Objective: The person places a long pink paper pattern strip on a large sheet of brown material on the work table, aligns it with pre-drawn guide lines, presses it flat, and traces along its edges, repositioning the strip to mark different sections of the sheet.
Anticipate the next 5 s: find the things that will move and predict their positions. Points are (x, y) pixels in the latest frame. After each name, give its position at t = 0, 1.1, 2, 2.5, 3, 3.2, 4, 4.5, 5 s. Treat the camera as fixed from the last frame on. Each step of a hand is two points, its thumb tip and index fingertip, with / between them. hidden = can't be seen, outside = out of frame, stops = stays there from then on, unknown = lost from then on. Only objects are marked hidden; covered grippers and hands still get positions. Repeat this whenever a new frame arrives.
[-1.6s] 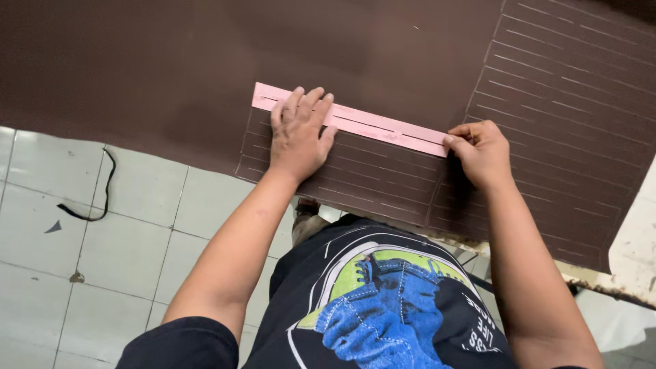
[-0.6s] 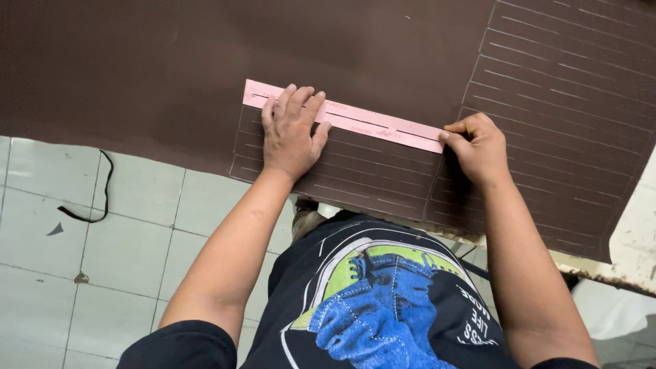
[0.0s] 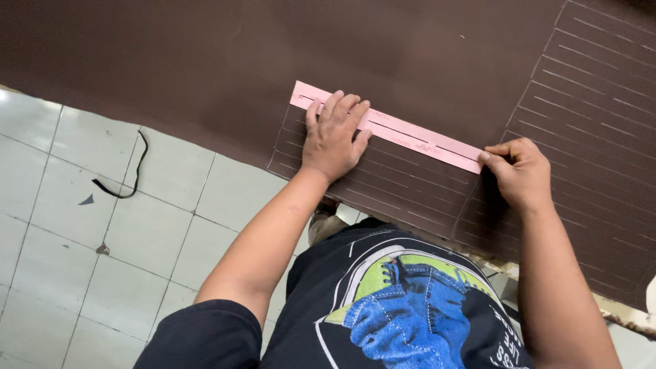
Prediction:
long pink paper pattern strip: (387, 127) (406, 128) stops
thin gold marking pen: hidden (410, 89) (300, 23) (469, 107) (558, 155) (564, 163) (507, 177) (507, 173) (421, 125)
left hand: (372, 132)/(367, 100) (392, 145)/(391, 116) (399, 128)/(395, 95) (387, 138)/(397, 99) (425, 163)/(438, 127) (433, 170)/(445, 135) (436, 194)/(440, 157) (436, 197)/(440, 157) (438, 200)/(433, 151)
right hand: (481, 150)/(486, 147) (409, 70)/(407, 67) (281, 8)/(285, 8) (464, 110)/(463, 106) (551, 156)/(549, 151) (559, 165)/(559, 161) (505, 180)/(506, 178) (499, 170)/(501, 165) (415, 124)/(415, 117)

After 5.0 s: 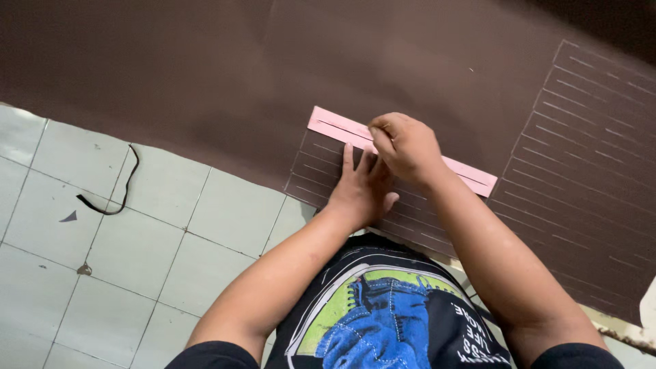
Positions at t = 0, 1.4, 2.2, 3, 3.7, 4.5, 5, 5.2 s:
long pink paper pattern strip: (402, 152) (409, 150) (433, 140) (449, 137) (451, 132) (459, 131) stops
thin gold marking pen: (377, 131) hidden (541, 164) (555, 165) (556, 165) (559, 165) (454, 95) (395, 93)
left hand: (396, 199)/(391, 156) (335, 121)/(337, 107) (356, 94)/(349, 83) (364, 92)/(362, 81) (435, 138)/(440, 114) (436, 146)/(443, 132) (446, 155)/(452, 135) (448, 159)/(450, 145)
right hand: (372, 130)/(372, 125) (480, 175)/(489, 170) (516, 162)/(519, 158) (528, 161)/(534, 158) (535, 159)/(535, 152) (539, 163)/(546, 154) (464, 88)/(458, 86) (394, 87)/(390, 87)

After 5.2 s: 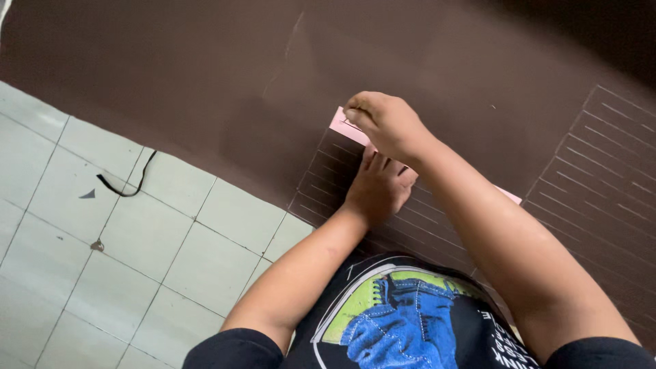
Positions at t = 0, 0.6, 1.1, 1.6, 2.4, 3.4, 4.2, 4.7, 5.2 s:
thin gold marking pen: (350, 116) (347, 97) (425, 146) (488, 189) (521, 215) (427, 162) (486, 186) (371, 119) hidden
left hand: (410, 184)/(413, 171) (413, 183)/(423, 164) (412, 181)/(418, 158) (413, 196)/(428, 170) (417, 193)/(432, 167) (414, 213)/(421, 178) (422, 211)/(434, 171) (424, 218)/(425, 184) (426, 215)/(429, 180)
right hand: (346, 111)/(347, 108) (340, 89)/(341, 91) (425, 151)/(423, 144) (482, 190)/(479, 184) (514, 216)/(514, 211) (424, 163)/(420, 154) (480, 189)/(478, 183) (373, 123)/(367, 116) (391, 144)/(390, 135)

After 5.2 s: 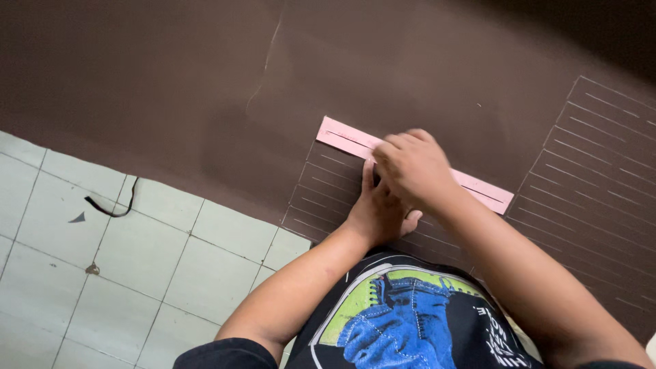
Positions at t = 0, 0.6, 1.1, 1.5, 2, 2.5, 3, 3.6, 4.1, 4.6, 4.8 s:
long pink paper pattern strip: (414, 166) (419, 171) (415, 173) (426, 144) (425, 145) (416, 154) (404, 168) (400, 169) (399, 170) stops
thin gold marking pen: hidden hidden (508, 206) (535, 174) (535, 172) (524, 182) (509, 193) hidden hidden (493, 198) (487, 194)
left hand: (416, 219)/(415, 186) (344, 157)/(320, 121) (328, 139)/(319, 116) (340, 98)/(338, 87) (342, 96)/(338, 92) (339, 109)/(336, 105) (334, 125)/(331, 120) (328, 126)/(325, 123) (326, 128)/(323, 124) (384, 192)/(387, 173) (381, 192)/(384, 172)
right hand: (376, 162)/(374, 153) (487, 217)/(507, 193) (485, 214)/(498, 205) (508, 177)/(512, 175) (506, 175)/(510, 172) (491, 179)/(499, 175) (477, 190)/(484, 187) (474, 192)/(481, 189) (472, 193)/(480, 190) (465, 196)/(472, 191) (464, 196)/(471, 192)

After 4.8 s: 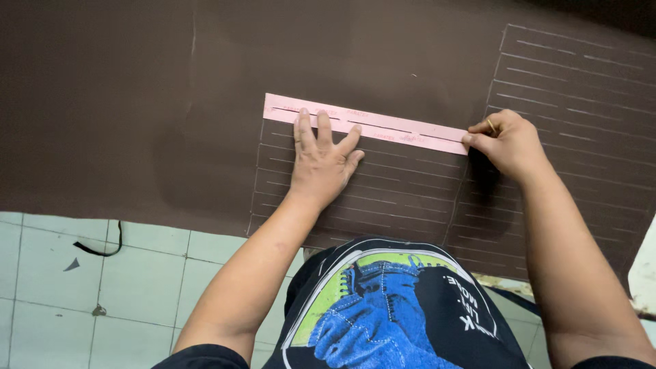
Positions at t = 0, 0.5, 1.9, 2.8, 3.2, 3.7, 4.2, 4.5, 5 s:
thin gold marking pen: (492, 126) (291, 93) (459, 122) (490, 153) (458, 141) (377, 114) (439, 121) (332, 99) (380, 100)
left hand: (361, 153)/(358, 127) (364, 151)/(358, 125) (371, 150)/(370, 122) (366, 158)/(392, 132) (368, 163)/(388, 132) (375, 170)/(377, 132) (378, 165)/(381, 127) (375, 157)/(377, 123) (379, 169)/(373, 143)
right hand: (463, 136)/(471, 129) (287, 81)/(290, 75) (463, 125)/(463, 122) (491, 154)/(492, 152) (453, 142)/(456, 140) (380, 117)/(377, 107) (437, 122)/(440, 119) (336, 100)/(333, 91) (297, 103)/(295, 100)

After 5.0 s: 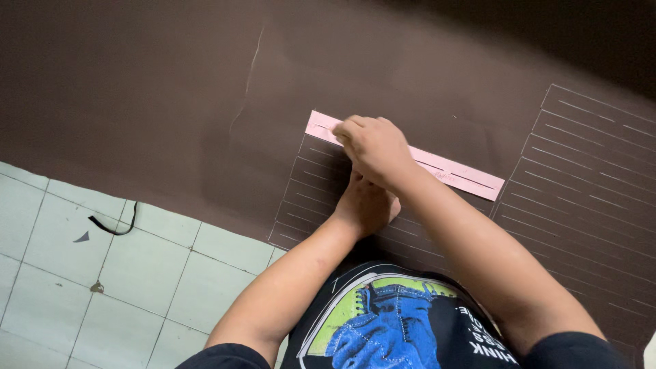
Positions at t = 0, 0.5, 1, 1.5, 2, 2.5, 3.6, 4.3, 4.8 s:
long pink paper pattern strip: (404, 156) (404, 156) (411, 149) (423, 136) (425, 130) (419, 133) (420, 135) (414, 138) (422, 133)
thin gold marking pen: (407, 141) (448, 148) (497, 153) (543, 159) (547, 163) (539, 172) (539, 174) (540, 179) (437, 109)
left hand: (394, 200)/(393, 175) (399, 196)/(407, 164) (381, 159)/(380, 126) (327, 102)/(314, 71) (332, 89)/(331, 71) (328, 91)/(328, 75) (324, 94)/(326, 85) (408, 176)/(418, 148) (417, 175)/(425, 142)
right hand: (334, 133)/(332, 129) (458, 141)/(451, 136) (493, 179)/(509, 176) (511, 153)/(521, 150) (517, 156)/(521, 153) (510, 162)/(513, 155) (514, 164)/(516, 157) (512, 165)/(516, 161) (449, 99)/(437, 102)

